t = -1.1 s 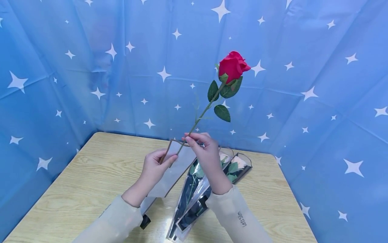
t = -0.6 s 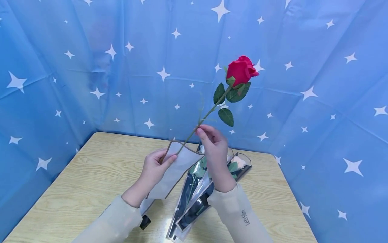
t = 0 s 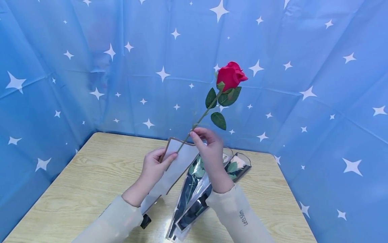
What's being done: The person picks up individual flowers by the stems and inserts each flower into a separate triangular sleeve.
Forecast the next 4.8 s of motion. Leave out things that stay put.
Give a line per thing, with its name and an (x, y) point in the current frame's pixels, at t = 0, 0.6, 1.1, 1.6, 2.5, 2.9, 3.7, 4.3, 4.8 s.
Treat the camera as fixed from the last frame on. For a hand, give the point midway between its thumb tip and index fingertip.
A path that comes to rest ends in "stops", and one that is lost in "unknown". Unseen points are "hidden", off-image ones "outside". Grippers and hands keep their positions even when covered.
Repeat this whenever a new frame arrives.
red rose with green stem: (215, 100) (213, 103) (212, 103) (208, 105) (202, 113) (195, 116) (191, 119) (191, 122) (196, 127)
right hand: (196, 132) (201, 129) (199, 128) (197, 129) (192, 136) (189, 138) (187, 138) (203, 127) (203, 121)

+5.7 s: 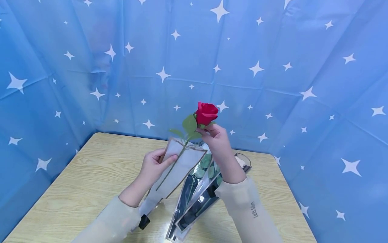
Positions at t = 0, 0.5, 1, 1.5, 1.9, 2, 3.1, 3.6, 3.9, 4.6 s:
red rose with green stem: (194, 130) (189, 136) (185, 140) (184, 142) (184, 142) (183, 144) (180, 146) (178, 149) (177, 149) (174, 145)
white triangular flower sleeve: (170, 177) (169, 176) (169, 177) (169, 177) (169, 177) (168, 178) (169, 174) (168, 174) (168, 174) (168, 165)
left hand: (181, 155) (180, 154) (180, 154) (179, 152) (178, 152) (178, 152) (175, 148) (175, 148) (175, 147) (173, 136)
right hand: (201, 127) (195, 134) (193, 136) (191, 140) (192, 139) (192, 140) (198, 132) (195, 135) (193, 136) (192, 131)

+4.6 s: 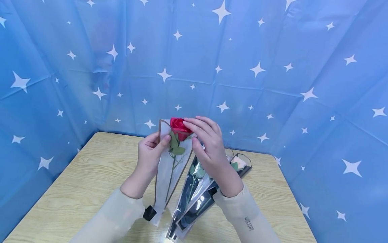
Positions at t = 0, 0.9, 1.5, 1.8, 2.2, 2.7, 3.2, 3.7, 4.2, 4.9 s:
red rose with green stem: (176, 144) (177, 148) (177, 148) (169, 142) (170, 143) (178, 142) (187, 144) (200, 143) (208, 151) (226, 169)
white triangular flower sleeve: (169, 164) (172, 158) (173, 156) (170, 150) (171, 152) (181, 146) (187, 158) (194, 163) (201, 166) (216, 180)
left hand: (174, 136) (175, 132) (173, 129) (157, 120) (158, 120) (168, 130) (184, 166) (181, 200) (172, 209) (173, 200)
right hand: (193, 131) (190, 132) (197, 127) (192, 145) (187, 152) (198, 145) (203, 143) (215, 144) (224, 152) (242, 176)

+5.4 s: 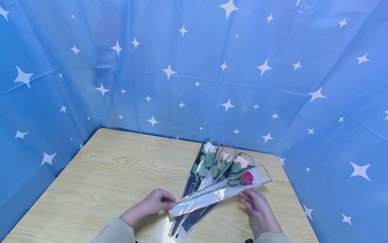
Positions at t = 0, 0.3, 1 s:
red rose with green stem: (234, 181) (236, 185) (243, 186)
white triangular flower sleeve: (222, 190) (225, 192) (231, 193)
left hand: (180, 206) (182, 210) (188, 208)
right hand: (250, 189) (251, 193) (257, 195)

